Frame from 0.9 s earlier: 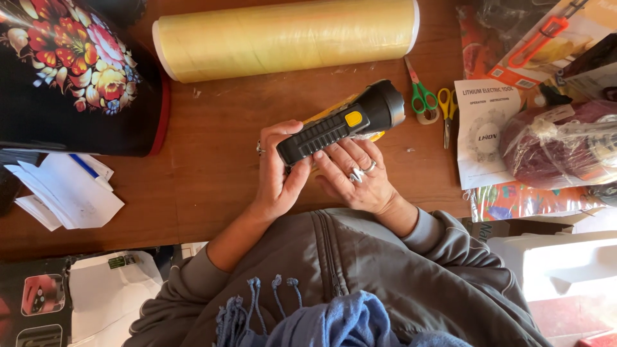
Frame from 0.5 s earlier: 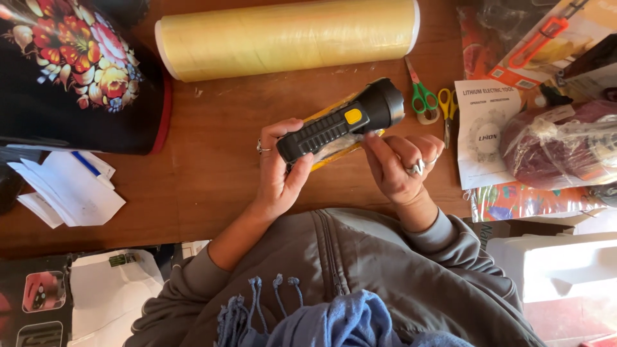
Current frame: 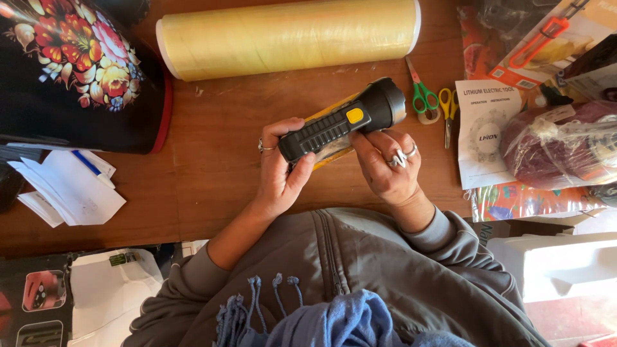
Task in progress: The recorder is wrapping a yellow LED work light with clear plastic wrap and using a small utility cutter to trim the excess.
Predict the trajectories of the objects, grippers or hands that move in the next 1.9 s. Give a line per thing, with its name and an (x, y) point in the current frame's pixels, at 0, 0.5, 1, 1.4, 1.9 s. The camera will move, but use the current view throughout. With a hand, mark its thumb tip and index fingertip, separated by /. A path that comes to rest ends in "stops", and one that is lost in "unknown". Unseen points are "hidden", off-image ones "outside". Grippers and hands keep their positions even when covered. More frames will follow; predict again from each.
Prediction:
left hand: (311, 153)/(308, 138) (311, 154)/(309, 138) (304, 148)/(298, 132) (323, 159)/(302, 125) (310, 152)/(301, 133)
right hand: (363, 141)/(352, 132) (344, 154)/(342, 134) (344, 150)/(342, 137) (330, 165)/(331, 142) (322, 183)/(325, 150)

